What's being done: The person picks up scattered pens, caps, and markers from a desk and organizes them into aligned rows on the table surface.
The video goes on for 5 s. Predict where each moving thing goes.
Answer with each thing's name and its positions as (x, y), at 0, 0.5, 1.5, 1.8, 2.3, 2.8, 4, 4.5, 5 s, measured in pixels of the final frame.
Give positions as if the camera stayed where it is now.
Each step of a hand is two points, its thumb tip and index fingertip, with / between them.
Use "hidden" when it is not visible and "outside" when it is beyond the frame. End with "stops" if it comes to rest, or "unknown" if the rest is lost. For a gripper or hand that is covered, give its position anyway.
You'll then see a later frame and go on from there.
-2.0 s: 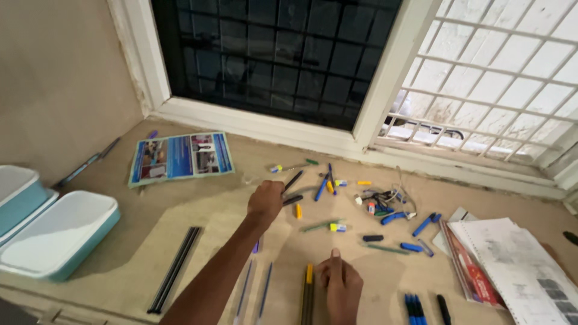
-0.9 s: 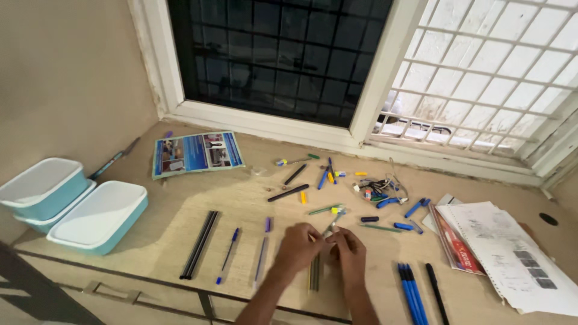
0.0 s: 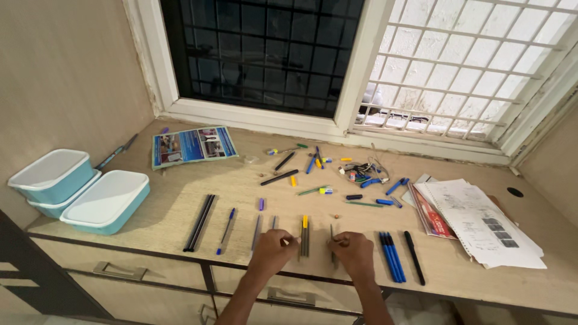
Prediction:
green pencil: (312, 190) (312, 190) (312, 190) (317, 187) (324, 184) (342, 230) (339, 243) stops
left hand: (299, 240)/(293, 243) (299, 236)/(295, 243) (308, 189)/(308, 182) (307, 190)/(307, 191) (317, 190)/(316, 186) (328, 220)/(330, 219) (302, 214)/(302, 206) (301, 214)/(303, 208) (336, 199)/(325, 185)
right hand: (330, 242)/(335, 239) (335, 230)/(346, 222) (367, 222)/(349, 231) (375, 222)/(351, 230) (376, 220)/(354, 224) (363, 225)/(342, 230) (339, 244)/(342, 243) (341, 241)/(343, 241) (360, 230)/(357, 242)

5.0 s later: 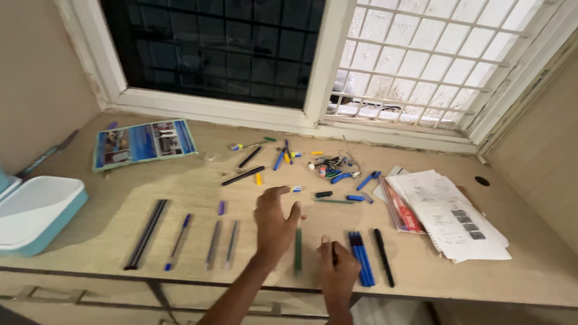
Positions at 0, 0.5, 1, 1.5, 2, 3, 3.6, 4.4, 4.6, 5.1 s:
green pencil: (334, 200) (334, 200) (344, 195) (320, 217) (317, 237) (301, 251) stops
left hand: (298, 204)/(286, 189) (336, 201)/(338, 202) (338, 199)/(339, 201) (321, 212)/(317, 210) (305, 231)/(300, 229) (290, 269)/(287, 255) (291, 268)/(290, 250) (224, 209)/(221, 203) (194, 211)/(191, 202) (211, 238)/(210, 229)
right hand: (324, 238)/(322, 250) (338, 242)/(323, 254) (341, 238)/(330, 244) (341, 233)/(334, 227) (320, 253)/(315, 247) (304, 263)/(306, 252) (307, 262)/(307, 252) (331, 224)/(320, 232) (319, 216)/(303, 228) (288, 218)/(270, 224)

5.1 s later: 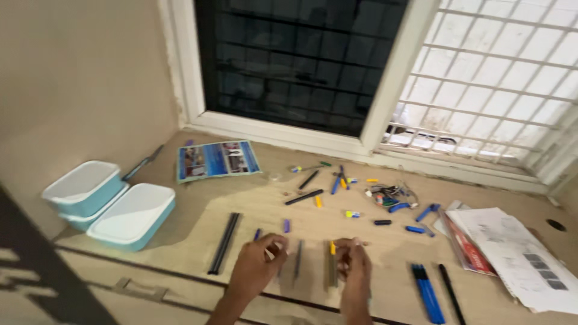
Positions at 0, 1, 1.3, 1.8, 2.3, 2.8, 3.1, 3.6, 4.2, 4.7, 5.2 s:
left hand: (287, 253)/(285, 244) (368, 268)/(369, 266) (338, 250)/(337, 243) (262, 233)/(267, 226) (281, 243)/(272, 229) (286, 250)/(273, 234) (286, 251)/(273, 234) (286, 260)/(273, 242) (289, 269)/(275, 250) stops
right hand: (357, 242)/(337, 246) (424, 255)/(407, 251) (418, 252)/(405, 254) (390, 238)/(378, 241) (356, 222)/(345, 226) (320, 213)/(315, 213) (316, 213)/(313, 212) (337, 200)/(339, 200) (347, 187)/(349, 187) (341, 188)/(348, 191) (341, 189)/(347, 191)

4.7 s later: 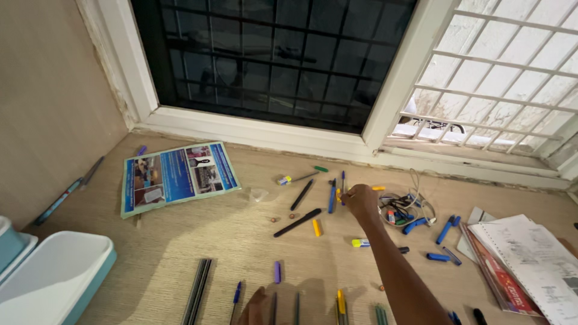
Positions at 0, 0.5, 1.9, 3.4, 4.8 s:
clear ballpoint pen with blue cap: (343, 187) (342, 187) (426, 312) outside outside
left hand: (283, 308)/(264, 282) (280, 308)/(262, 284) (281, 317)/(263, 293) (225, 317)/(221, 289) (234, 320)/(228, 285)
right hand: (342, 196)/(349, 197) (342, 197)/(350, 199) outside outside outside

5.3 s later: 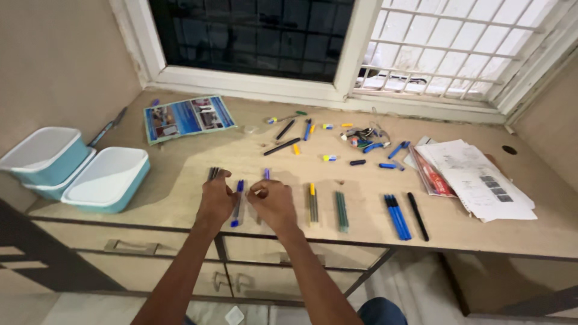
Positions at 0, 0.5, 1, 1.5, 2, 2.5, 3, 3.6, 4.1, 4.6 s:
eraser in yellow and blue sleeve: (331, 158) (331, 158) (331, 158) (334, 158) (327, 142) (255, 130) (240, 138) (223, 148) stops
left hand: (237, 195)/(229, 174) (303, 181)/(297, 164) (321, 172)/(317, 158) (330, 163)/(333, 152) (329, 146)/(322, 147) (254, 129)/(255, 133) (211, 136)/(210, 138) (220, 162)/(225, 146) (221, 161)/(223, 137) (262, 124)/(264, 119)
right hand: (249, 194)/(252, 192) (353, 172)/(344, 181) (373, 174)/(353, 186) (377, 174)/(357, 187) (376, 174)/(355, 186) (374, 171)/(352, 187) (370, 172)/(352, 189) (368, 171)/(353, 189) (366, 173)/(352, 189) (366, 186)/(353, 200)

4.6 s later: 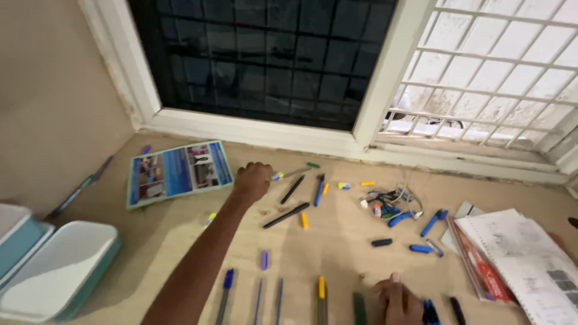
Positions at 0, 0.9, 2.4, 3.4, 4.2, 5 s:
eraser in yellow and blue sleeve: (211, 218) hidden (227, 223) stops
eraser in yellow and blue sleeve: (277, 176) (248, 194) (216, 220) (221, 220) stops
left hand: (266, 182)/(269, 175) (249, 198)/(243, 190) (212, 226)/(210, 219) (216, 230)/(215, 223) (218, 232)/(215, 218) (207, 211)/(202, 219)
right hand: (396, 277)/(378, 293) (396, 272)/(380, 289) (234, 239)/(236, 220) (227, 231)/(232, 216) (228, 233)/(231, 217) (244, 208)/(244, 202)

